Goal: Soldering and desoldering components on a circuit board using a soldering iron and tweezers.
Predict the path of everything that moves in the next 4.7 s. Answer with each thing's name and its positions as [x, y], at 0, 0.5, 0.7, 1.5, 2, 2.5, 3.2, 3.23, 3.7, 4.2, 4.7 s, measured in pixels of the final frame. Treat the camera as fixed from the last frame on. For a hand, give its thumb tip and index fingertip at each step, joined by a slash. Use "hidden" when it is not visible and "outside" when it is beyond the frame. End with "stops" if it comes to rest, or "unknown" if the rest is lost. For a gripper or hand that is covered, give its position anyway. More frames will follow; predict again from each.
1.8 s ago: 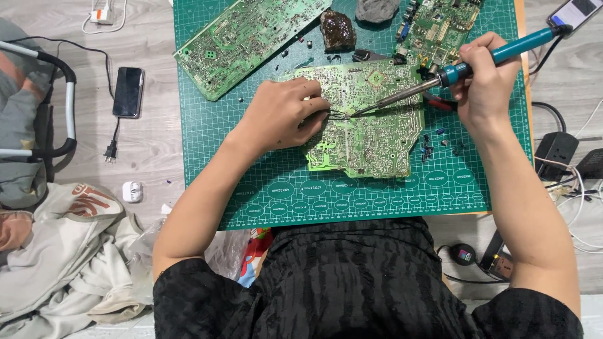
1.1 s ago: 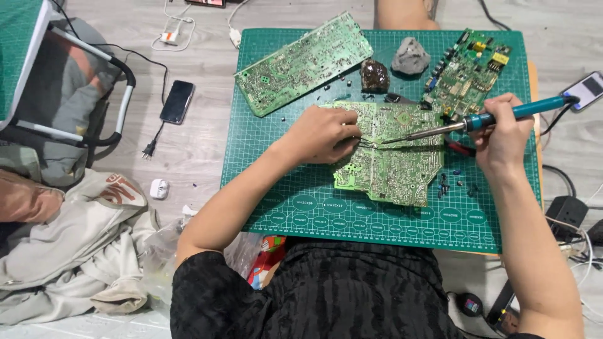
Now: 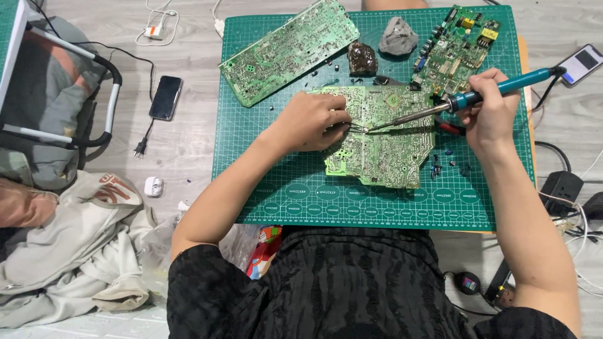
teal-handled soldering iron: [459, 102] [461, 100] [460, 106] [464, 103] [478, 98] [467, 106] [465, 106] [465, 106] [464, 107] [472, 103] [471, 102]
right hand: [478, 78]/[478, 84] [479, 77]/[480, 84] [477, 80]/[479, 86] [482, 76]/[479, 89] [498, 70]/[496, 85] [486, 78]/[485, 90] [485, 79]/[482, 91] [485, 79]/[482, 91] [483, 78]/[481, 91] [492, 77]/[492, 84] [495, 76]/[492, 82]

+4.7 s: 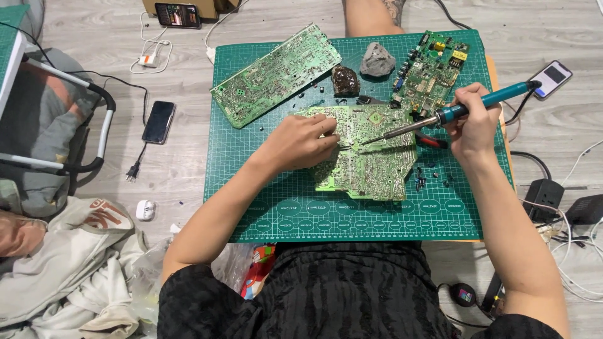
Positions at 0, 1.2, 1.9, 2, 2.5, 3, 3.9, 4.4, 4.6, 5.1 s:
teal-handled soldering iron: [446, 115] [434, 115] stops
right hand: [464, 91]/[462, 96] [450, 94]/[451, 102] [450, 96]/[451, 103] [449, 96]/[452, 102] [448, 94]/[448, 105] [447, 94]/[448, 104] [446, 95]/[446, 107] [449, 94]/[449, 105] stops

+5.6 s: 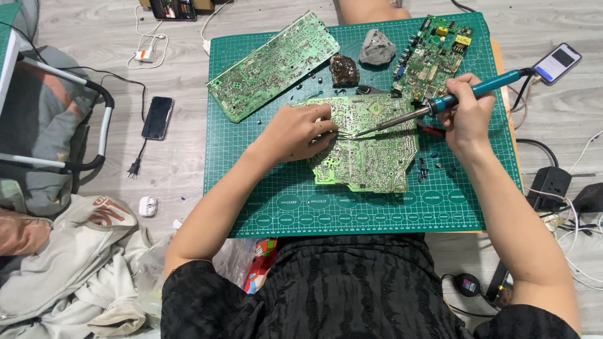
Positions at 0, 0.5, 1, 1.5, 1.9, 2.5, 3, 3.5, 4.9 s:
right hand: [453, 81]/[455, 86] [452, 82]/[455, 89] [453, 81]/[455, 88] [452, 81]/[453, 88] [452, 81]/[454, 88] [454, 80]/[455, 87] [454, 79]/[456, 86] [454, 80]/[455, 87] [465, 77]/[465, 85]

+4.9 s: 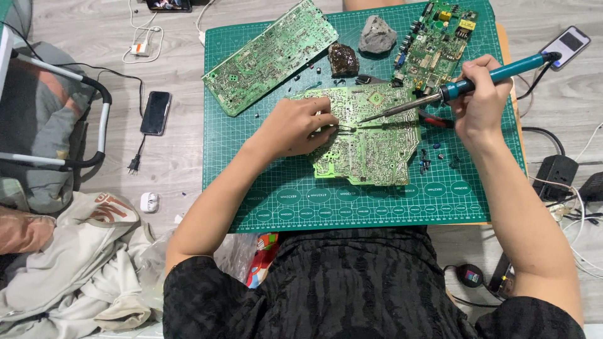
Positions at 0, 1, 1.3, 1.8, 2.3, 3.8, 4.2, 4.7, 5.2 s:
teal-handled soldering iron: [450, 91] [452, 91] [445, 94] [441, 96] [440, 96] [440, 94] [443, 93] [441, 97] [438, 99]
right hand: [470, 63]/[470, 72] [471, 62]/[471, 72] [462, 67]/[463, 75] [459, 69]/[460, 78] [458, 69]/[459, 78] [456, 68]/[458, 77] [459, 66]/[461, 74] [458, 69]/[458, 77] [454, 72]/[455, 79]

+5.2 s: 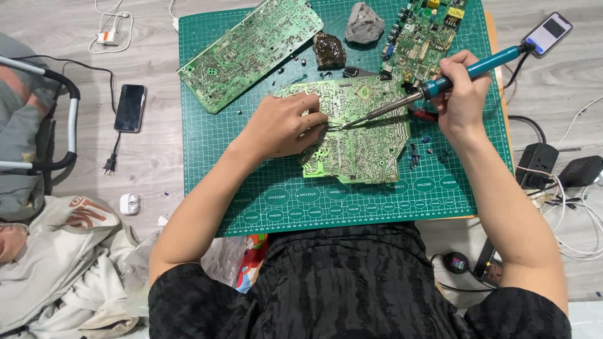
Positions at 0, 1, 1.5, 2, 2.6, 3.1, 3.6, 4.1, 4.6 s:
teal-handled soldering iron: [431, 89] [449, 79] [446, 80] [455, 83] [455, 85] [451, 88] [456, 81] [447, 89] [432, 92]
metal tweezers: [329, 125] [326, 121] [325, 120] [326, 117] [329, 118] [327, 114] [322, 115] [323, 117] [329, 120]
right hand: [448, 61]/[448, 68] [469, 51]/[470, 57] [468, 47]/[467, 60] [480, 52]/[482, 64] [481, 52]/[474, 69] [476, 48]/[470, 69] [485, 43]/[470, 69] [472, 56]/[470, 65] [454, 60]/[450, 73]

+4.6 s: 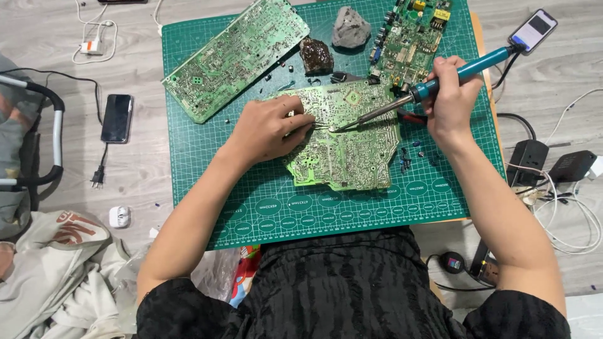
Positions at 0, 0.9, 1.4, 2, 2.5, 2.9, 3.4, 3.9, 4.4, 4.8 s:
right hand: [441, 60]/[438, 73] [445, 60]/[442, 73] [451, 59]/[452, 70] [443, 59]/[445, 72] [446, 58]/[446, 70] [444, 59]/[444, 71] [444, 62]/[446, 75] [439, 61]/[437, 74] [434, 62]/[434, 75] [449, 57]/[447, 72]

